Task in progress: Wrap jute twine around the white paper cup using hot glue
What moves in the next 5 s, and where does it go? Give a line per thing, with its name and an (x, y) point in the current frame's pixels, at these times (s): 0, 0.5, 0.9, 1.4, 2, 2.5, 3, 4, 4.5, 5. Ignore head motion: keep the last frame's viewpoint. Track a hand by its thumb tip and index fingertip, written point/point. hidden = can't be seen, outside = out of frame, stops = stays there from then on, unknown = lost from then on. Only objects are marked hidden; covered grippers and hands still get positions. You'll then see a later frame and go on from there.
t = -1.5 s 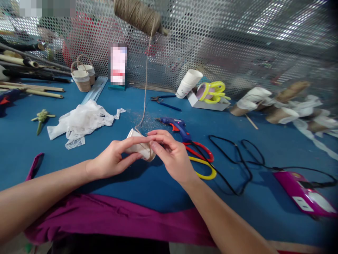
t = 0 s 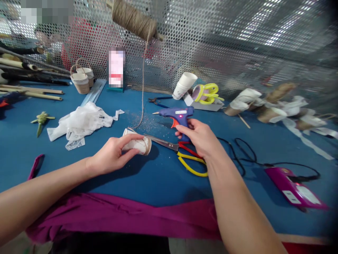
blue hot glue gun: (178, 116) (177, 127) (175, 136) (175, 141) (175, 141) (175, 142) (174, 141) (173, 138) (175, 142) (175, 143)
left hand: (138, 149)/(143, 138) (135, 148)/(141, 132) (135, 146)/(138, 134) stops
right hand: (175, 125)/(176, 125) (168, 138)/(166, 141) (166, 146)/(175, 155) (166, 151)/(183, 165) (166, 152)/(184, 165) (166, 153)/(177, 162) (166, 151)/(179, 162) (165, 150)/(182, 161) (167, 152)/(183, 162) (168, 152)/(182, 163)

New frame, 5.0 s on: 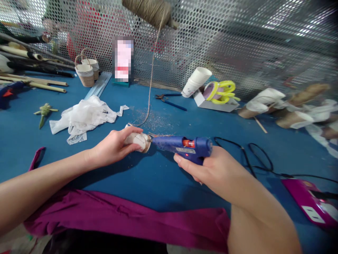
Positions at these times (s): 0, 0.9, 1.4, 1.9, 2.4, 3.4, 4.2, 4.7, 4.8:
blue hot glue gun: (186, 147) (183, 140) (185, 144) (186, 150) (184, 139) (186, 143) (190, 139) (192, 141) (190, 140)
left hand: (139, 144)/(141, 132) (140, 146)/(143, 134) (139, 144)/(142, 133) (139, 145)/(142, 133) (139, 146)/(142, 134) (139, 144)/(142, 133) (138, 150)/(145, 139) stops
right hand: (175, 155)/(190, 168) (171, 150)/(188, 163) (174, 154)/(191, 167) (182, 161)/(176, 170) (174, 150)/(187, 162) (175, 155)/(198, 174) (177, 150)/(189, 164) (177, 151)/(189, 166) (177, 152)/(191, 166)

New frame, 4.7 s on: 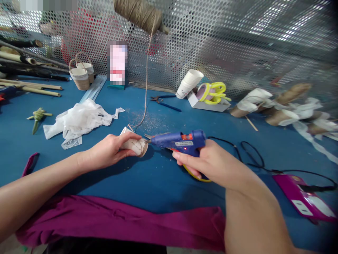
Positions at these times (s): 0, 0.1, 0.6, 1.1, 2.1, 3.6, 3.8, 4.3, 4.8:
white paper cup with twine-wrapped base: (135, 145) (135, 143) (134, 143) (134, 143) (143, 157) (141, 157) (141, 157) (139, 146) (139, 141)
blue hot glue gun: (183, 142) (181, 140) (180, 148) (192, 122) (187, 126) stops
left hand: (133, 151)/(139, 139) (133, 151)/(139, 139) (134, 148)/(138, 136) (134, 147)/(137, 135) (139, 171)/(152, 138) (141, 166)/(148, 138) (141, 167)/(150, 140) (138, 157)/(144, 130) (137, 146)/(138, 121)
right hand: (171, 152)/(183, 165) (171, 152)/(184, 166) (169, 161)/(182, 171) (183, 127)/(186, 135) (147, 140)/(137, 140) (150, 140)/(150, 143) (149, 141)/(148, 145) (158, 130)/(157, 141) (151, 147)/(155, 150)

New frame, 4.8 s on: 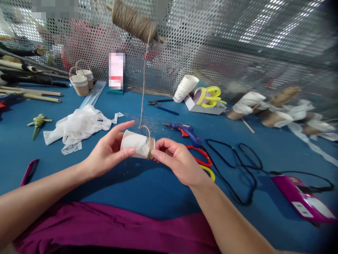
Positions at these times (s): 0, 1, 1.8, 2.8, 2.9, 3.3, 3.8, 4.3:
white paper cup with twine-wrapped base: (138, 145) (135, 153) (136, 152) (135, 154) (134, 153) (132, 150) stops
blue hot glue gun: (183, 129) (183, 129) (183, 129) (184, 130) (185, 129) (187, 125) (177, 143) (173, 144)
left hand: (136, 151)/(137, 126) (140, 158)/(145, 145) (138, 153)/(144, 145) (137, 149)/(139, 149) (135, 147)/(138, 147) (132, 146)/(137, 145) stops
right hand: (151, 152)/(154, 154) (145, 159)/(151, 159) (145, 161)/(151, 162) (188, 138)/(189, 137) (188, 136)/(188, 132) (179, 141)/(179, 139) (165, 154)/(176, 164) (165, 155)/(180, 170)

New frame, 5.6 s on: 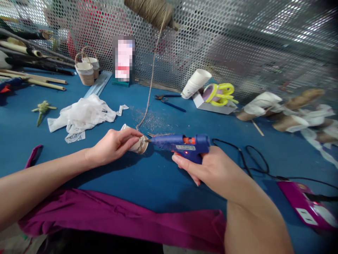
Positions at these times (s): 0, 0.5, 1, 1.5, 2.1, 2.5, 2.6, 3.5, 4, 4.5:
blue hot glue gun: (184, 145) (184, 148) (181, 153) (182, 146) (180, 144) (181, 146) (181, 146) (183, 150) (182, 151) (181, 154)
right hand: (171, 158)/(195, 176) (171, 160)/(199, 181) (170, 159)/(170, 164) (171, 153)/(172, 159) (169, 154)/(189, 177) (170, 154)/(191, 176) (170, 155)/(193, 177) (171, 156)/(179, 171) (173, 157)/(172, 165) (175, 163)/(169, 164)

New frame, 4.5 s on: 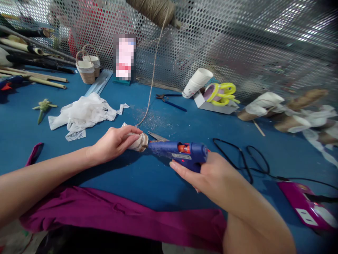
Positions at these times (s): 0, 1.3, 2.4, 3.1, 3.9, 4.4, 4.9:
white paper cup with twine-wrapped base: (137, 140) (136, 141) (136, 140) (141, 146) (142, 155) stops
blue hot glue gun: (182, 152) (182, 144) (189, 125) stops
jute twine strand: (153, 80) (153, 80) (153, 80) (153, 80) (159, 90) (156, 89) (156, 85)
left hand: (137, 136)/(141, 135) (137, 137)/(141, 135) (137, 139)/(141, 136) (143, 156)/(149, 150) (144, 149)/(148, 146) (142, 153)/(149, 150) (142, 153)/(149, 152)
right hand: (175, 162)/(170, 163) (170, 153)/(184, 169) (177, 132)/(181, 138) (169, 121)/(160, 132) (160, 133)/(160, 134) (155, 134)/(154, 138) (151, 138)/(152, 141)

